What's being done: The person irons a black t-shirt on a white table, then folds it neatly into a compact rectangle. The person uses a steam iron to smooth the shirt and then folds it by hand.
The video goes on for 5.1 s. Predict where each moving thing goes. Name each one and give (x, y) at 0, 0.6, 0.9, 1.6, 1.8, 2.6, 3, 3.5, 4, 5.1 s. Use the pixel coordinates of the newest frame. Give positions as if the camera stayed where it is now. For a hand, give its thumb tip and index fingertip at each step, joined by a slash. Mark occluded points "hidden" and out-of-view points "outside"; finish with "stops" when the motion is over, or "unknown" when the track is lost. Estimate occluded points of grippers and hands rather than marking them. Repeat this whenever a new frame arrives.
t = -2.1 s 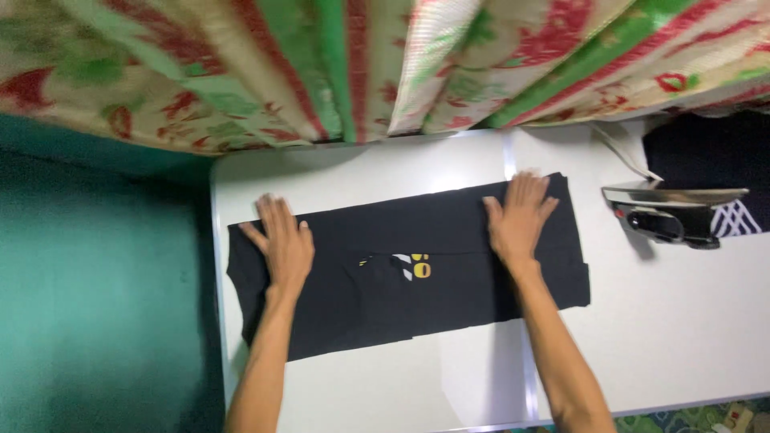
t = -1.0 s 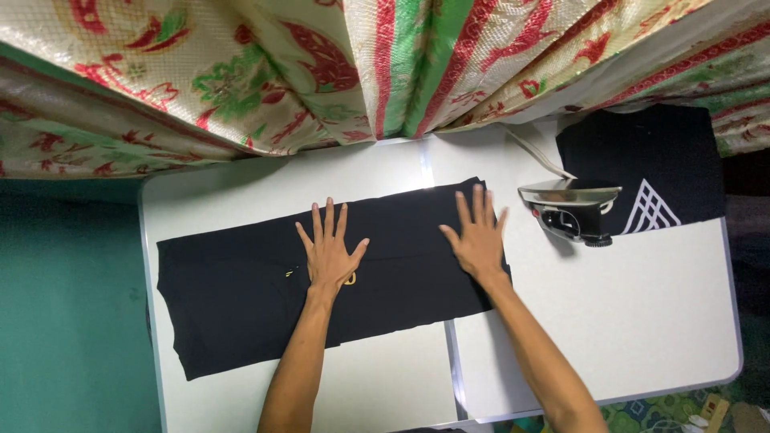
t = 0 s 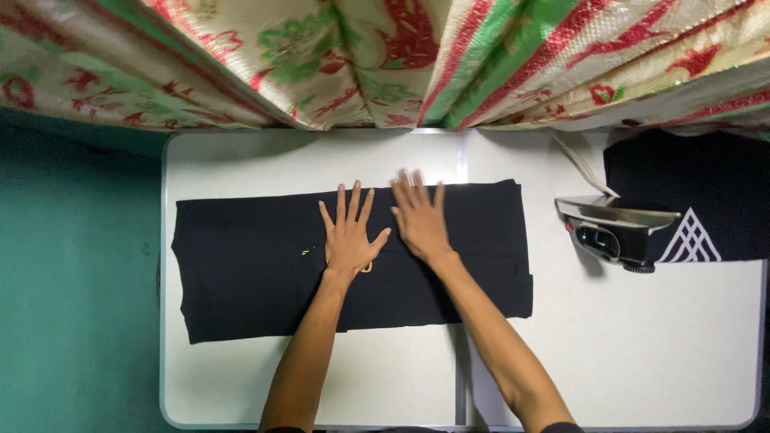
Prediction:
left hand: (388, 229)/(373, 189) (387, 230)/(374, 190) (385, 229)/(370, 189) (362, 189)/(359, 189) (370, 192)/(363, 183) (365, 187)/(363, 177) (403, 214)/(397, 186) (417, 228)/(401, 185) (431, 227)/(436, 193) (430, 227)/(432, 195)
right hand: (390, 208)/(391, 179) (399, 202)/(403, 178) (428, 211)/(436, 183) (515, 179)/(518, 177) (507, 180)/(514, 177) (516, 169)/(523, 177) (462, 204)/(478, 178) (412, 220)/(418, 190) (435, 215)/(434, 189) (429, 213)/(435, 186)

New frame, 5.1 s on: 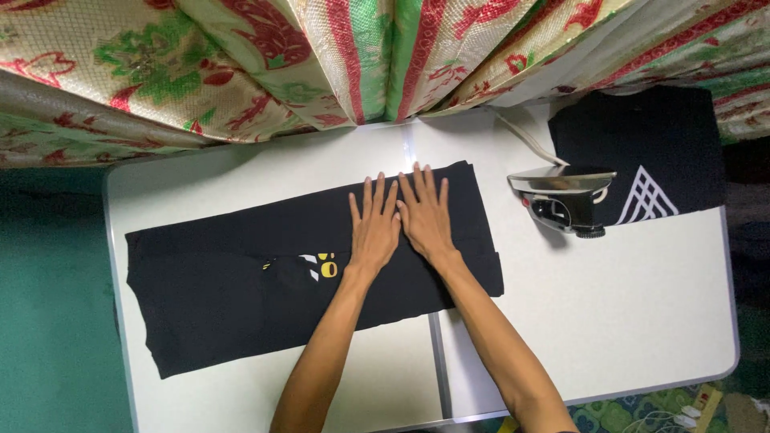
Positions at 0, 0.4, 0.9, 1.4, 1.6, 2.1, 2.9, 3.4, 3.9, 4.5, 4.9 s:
left hand: (399, 215)/(396, 184) (382, 207)/(369, 177) (372, 210)/(354, 179) (339, 223)/(314, 198) (415, 213)/(407, 182) (337, 219)/(316, 191) (371, 202)/(356, 174) (365, 215)/(349, 185) (435, 217)/(425, 183) (422, 215)/(409, 182) (334, 211)/(306, 186)
right hand: (396, 202)/(399, 174) (418, 201)/(424, 173) (425, 200)/(439, 170) (432, 198)/(444, 168) (431, 199)/(442, 170) (432, 198)/(443, 168) (434, 196)/(452, 168) stops

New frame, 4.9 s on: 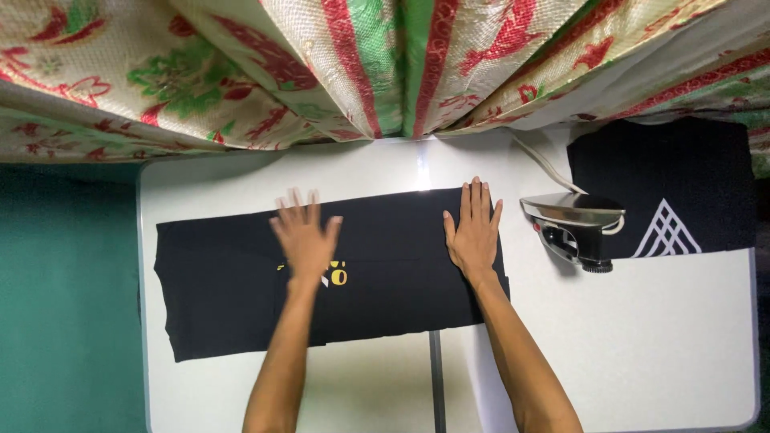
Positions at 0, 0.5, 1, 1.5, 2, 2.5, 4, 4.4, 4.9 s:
left hand: (339, 219)/(315, 192) (440, 233)/(434, 198) (371, 217)/(344, 190) (367, 227)/(355, 197) (442, 242)/(438, 207) (254, 241)/(240, 214) (166, 247)/(133, 221) (150, 248)/(137, 223) (163, 247)/(136, 222)
right hand: (445, 211)/(465, 185) (445, 211)/(464, 183) (444, 210)/(464, 184) (445, 210)/(465, 184) (445, 211)/(464, 184) (450, 210)/(470, 181) (250, 212)/(268, 171) (157, 231)/(149, 200) (286, 222)/(309, 193)

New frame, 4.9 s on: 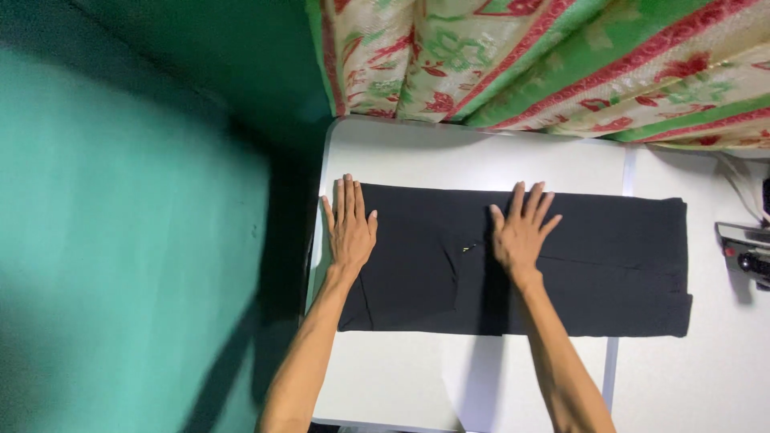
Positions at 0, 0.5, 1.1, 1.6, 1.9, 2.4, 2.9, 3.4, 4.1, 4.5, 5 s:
left hand: (374, 211)/(358, 182) (380, 243)/(365, 212) (393, 273)/(385, 242) (438, 279)/(433, 252) (400, 270)/(382, 243) (385, 247)/(365, 222) (406, 233)/(391, 201) (372, 209)/(364, 181) (416, 213)/(421, 181) (401, 203)/(384, 173) (519, 225)/(517, 192)
right hand: (492, 208)/(520, 184) (450, 253)/(464, 223) (453, 251)/(469, 224) (449, 259)/(465, 234) (450, 258)/(464, 232) (453, 260)/(466, 235) (453, 258)/(466, 233) (379, 227)/(380, 197) (422, 211)/(432, 180) (565, 218)/(593, 194) (545, 224)/(558, 193)

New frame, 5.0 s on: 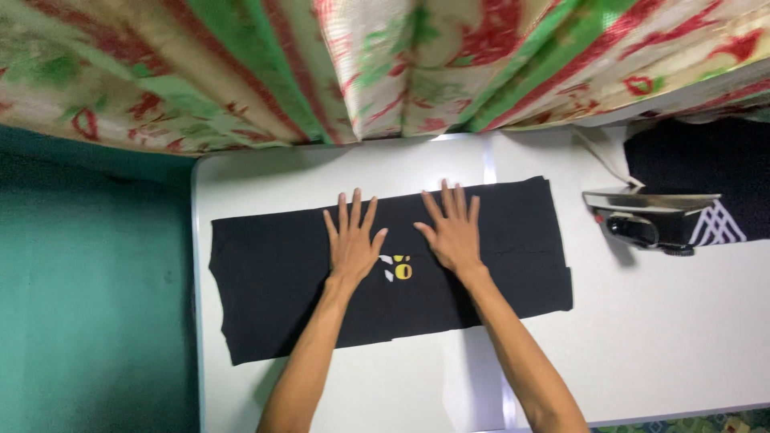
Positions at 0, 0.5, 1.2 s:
left hand: (386, 231)/(376, 198) (440, 238)/(438, 205) (471, 234)/(456, 204)
right hand: (415, 224)/(423, 190) (458, 222)/(472, 192) (504, 214)/(520, 191)

